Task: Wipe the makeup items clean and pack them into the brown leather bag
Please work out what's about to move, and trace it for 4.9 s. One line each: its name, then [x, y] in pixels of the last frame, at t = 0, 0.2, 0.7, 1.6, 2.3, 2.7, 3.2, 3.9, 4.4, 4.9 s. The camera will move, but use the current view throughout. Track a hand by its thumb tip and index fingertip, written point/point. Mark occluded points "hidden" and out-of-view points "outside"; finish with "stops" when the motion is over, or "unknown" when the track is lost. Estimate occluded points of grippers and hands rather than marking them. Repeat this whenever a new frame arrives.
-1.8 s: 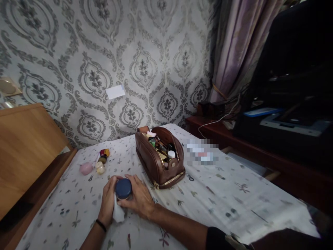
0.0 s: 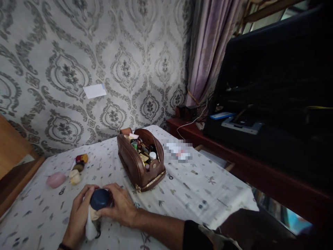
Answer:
peach jar with dark blue lid: [99, 201] [101, 202] [95, 217] [97, 212] [99, 203] [103, 197] [103, 200] [105, 194] [109, 190] [108, 188]
white wipe: [91, 225] [91, 227] [80, 238] [86, 226] [86, 225] [93, 219] [91, 225] [89, 223] [100, 214] [106, 209]
left hand: [97, 186]/[98, 188] [99, 187]/[98, 190] [98, 187]/[101, 190] [90, 186]/[93, 190] [82, 184]/[100, 182] [93, 188]/[98, 179] [100, 194]/[98, 199] [102, 193]/[101, 204] [101, 189]/[100, 188] [99, 187]/[102, 182]
right hand: [95, 221]/[101, 188] [93, 222]/[100, 190] [88, 236]/[92, 199] [89, 236]/[96, 199] [100, 203]/[99, 190] [93, 215]/[104, 186] [93, 214]/[100, 190] [101, 204]/[102, 185] [100, 202]/[108, 178] [100, 198]/[110, 182]

